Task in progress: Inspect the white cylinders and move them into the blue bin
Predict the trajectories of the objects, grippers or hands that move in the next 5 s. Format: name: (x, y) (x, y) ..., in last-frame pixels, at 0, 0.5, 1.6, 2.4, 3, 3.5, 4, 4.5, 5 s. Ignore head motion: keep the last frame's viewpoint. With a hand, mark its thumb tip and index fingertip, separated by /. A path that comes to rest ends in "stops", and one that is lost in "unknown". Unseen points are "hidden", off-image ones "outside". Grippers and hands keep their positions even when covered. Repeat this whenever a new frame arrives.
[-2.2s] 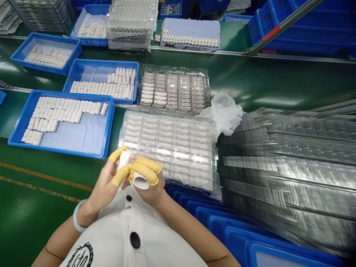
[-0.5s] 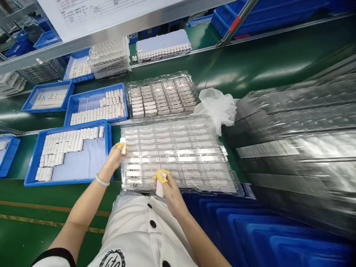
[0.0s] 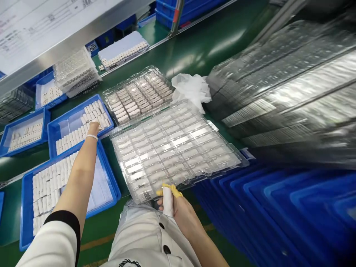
white cylinder: (168, 201) (155, 191) (137, 196) (128, 194) (120, 144) stops
white cylinder: (91, 154) (91, 154) (91, 154) (91, 154) (91, 154) (91, 154) (88, 149) (113, 182) (118, 194)
white cylinder: (86, 157) (86, 157) (86, 157) (86, 157) (86, 157) (86, 157) (85, 153) (112, 193) (119, 214)
right hand: (169, 188)/(163, 191) (160, 181)/(150, 175) (148, 196)/(137, 195) (136, 196)/(130, 189) (127, 144)/(122, 141) (132, 152)/(129, 148) (158, 174)/(152, 167) (115, 192)/(115, 187) (124, 219)/(124, 208)

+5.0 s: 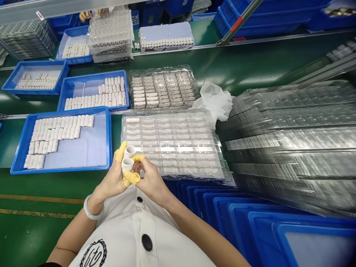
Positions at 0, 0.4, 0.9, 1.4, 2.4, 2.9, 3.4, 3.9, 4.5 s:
white cylinder: (130, 152) (126, 162) (135, 165) (134, 164) (132, 157) (130, 159) (129, 156) (128, 156) (129, 159)
white cylinder: (127, 166) (145, 163) (150, 167) (151, 166) (150, 160) (151, 163) (151, 160) (151, 160) (156, 164)
left hand: (137, 176)/(124, 142) (132, 168)/(130, 144) (134, 167)/(141, 150) (134, 166)/(138, 148) (124, 154)/(131, 152) (123, 152)/(132, 151) (125, 147)/(137, 158) (122, 147)/(133, 147) (126, 150)/(134, 156)
right hand: (126, 173)/(129, 165) (142, 169)/(143, 159) (143, 170)/(145, 155) (142, 169)/(145, 154) (147, 150)/(144, 154) (147, 150)/(141, 154) (159, 144)/(138, 151) (156, 145)/(139, 145) (153, 155)/(144, 154)

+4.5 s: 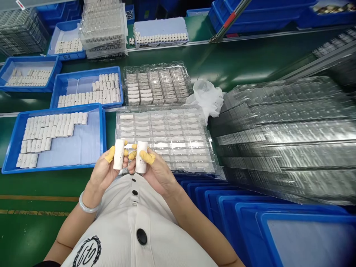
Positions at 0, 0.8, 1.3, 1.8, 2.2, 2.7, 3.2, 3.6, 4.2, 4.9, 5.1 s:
white cylinder: (118, 154) (117, 154) (117, 153) (115, 151) (117, 152) (116, 150) (116, 149) (117, 152) (119, 145) (124, 123) (124, 123)
white cylinder: (141, 157) (136, 155) (137, 155) (135, 155) (139, 156) (134, 153) (136, 152) (137, 152) (126, 143) (125, 127) (124, 127)
left hand: (117, 146)/(125, 151) (113, 144)/(124, 143) (114, 144)/(126, 144) (112, 141)/(124, 141) (114, 142)/(125, 143) (112, 140)/(122, 140) (111, 141)/(122, 141) (114, 145)/(122, 146) (113, 148)/(115, 143) (91, 148)/(94, 147) (86, 135)/(89, 136)
right hand: (141, 149)/(134, 149) (138, 148)/(129, 146) (141, 143)/(128, 146) (138, 145)/(128, 145) (138, 150)/(136, 146) (141, 140)/(130, 141) (137, 147)/(132, 141) (135, 145)/(133, 145) (119, 145)/(120, 142) (129, 125)/(125, 123) (128, 128)/(125, 126)

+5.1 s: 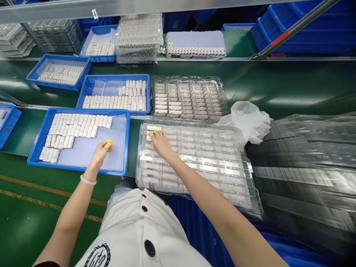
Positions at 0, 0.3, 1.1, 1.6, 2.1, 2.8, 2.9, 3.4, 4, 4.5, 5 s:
white cylinder: (109, 122) (110, 121) (127, 136) (159, 166) (173, 185) (172, 181) (170, 184) (161, 176) (160, 175) (159, 184) (153, 181)
white cylinder: (105, 122) (105, 119) (124, 135) (164, 178) (195, 200) (192, 193) (190, 194) (188, 181) (185, 179) (193, 192) (184, 190)
left hand: (112, 142)/(113, 142) (111, 121)/(108, 120) (131, 140)/(128, 135) (156, 180)/(155, 159) (169, 187)/(169, 173) (170, 191)/(169, 172) (170, 189)/(166, 165) (151, 171)/(162, 170) (150, 170)/(161, 168) (157, 166)/(167, 161) (151, 163)/(162, 160)
right hand: (154, 140)/(151, 137) (155, 140)/(150, 136) (151, 156)/(147, 150) (162, 184)/(165, 178) (182, 195)/(194, 190) (181, 195)/(185, 183) (183, 194)/(180, 182) (184, 167)/(178, 172) (181, 168)/(176, 172) (193, 177)/(175, 172) (189, 171)/(170, 170)

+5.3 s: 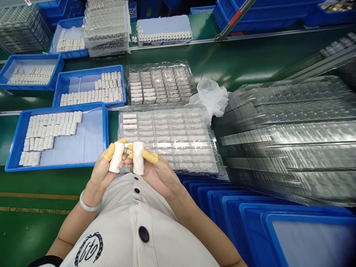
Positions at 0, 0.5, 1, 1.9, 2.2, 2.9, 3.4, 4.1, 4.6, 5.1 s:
white cylinder: (116, 157) (117, 156) (114, 153) (118, 154) (117, 153) (115, 155) (118, 156) (127, 131) (130, 132) (130, 132)
white cylinder: (139, 158) (135, 157) (135, 155) (137, 155) (134, 156) (136, 159) (129, 158) (126, 135) (126, 136) (130, 138)
left hand: (115, 142)/(125, 143) (115, 142)/(125, 150) (110, 140)/(124, 139) (114, 141)/(127, 144) (113, 141)/(126, 142) (112, 142)/(126, 146) (116, 143)/(125, 145) (99, 148)/(100, 146) (78, 113)/(76, 113) (86, 110)/(81, 110)
right hand: (141, 149)/(132, 152) (143, 142)/(129, 146) (139, 147)/(131, 138) (136, 149)/(134, 147) (138, 144)/(129, 142) (132, 154)/(133, 150) (124, 156)/(125, 150) (132, 134)/(126, 134) (132, 142)/(128, 136) (134, 151)/(130, 147)

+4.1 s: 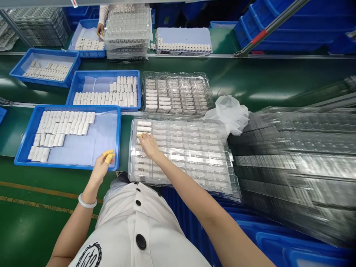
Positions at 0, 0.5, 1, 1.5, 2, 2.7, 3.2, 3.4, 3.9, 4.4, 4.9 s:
white cylinder: (92, 117) (92, 117) (89, 115) (121, 135) (139, 165) (148, 173) (142, 171) (143, 165) (141, 163) (140, 165) (140, 160)
white cylinder: (88, 117) (88, 117) (85, 115) (112, 139) (153, 171) (164, 175) (166, 180) (165, 173) (164, 169) (161, 170) (162, 174)
left hand: (114, 154)/(114, 152) (92, 114)/(90, 113) (100, 112)/(95, 111) (120, 137)/(122, 137) (145, 171)/(147, 158) (151, 175)/(158, 159) (138, 155)/(145, 161) (133, 157)/(145, 160) (131, 157)/(143, 158) (134, 154)/(144, 158) (135, 152)/(150, 163)
right hand: (146, 142)/(139, 141) (145, 151)/(141, 144) (147, 160)/(142, 156) (139, 154)/(134, 150) (152, 170)/(150, 161) (157, 174)/(158, 163) (168, 168)/(157, 171) (165, 160)/(159, 163) (163, 158)/(157, 162) (160, 159)/(154, 161) (170, 157)/(151, 156)

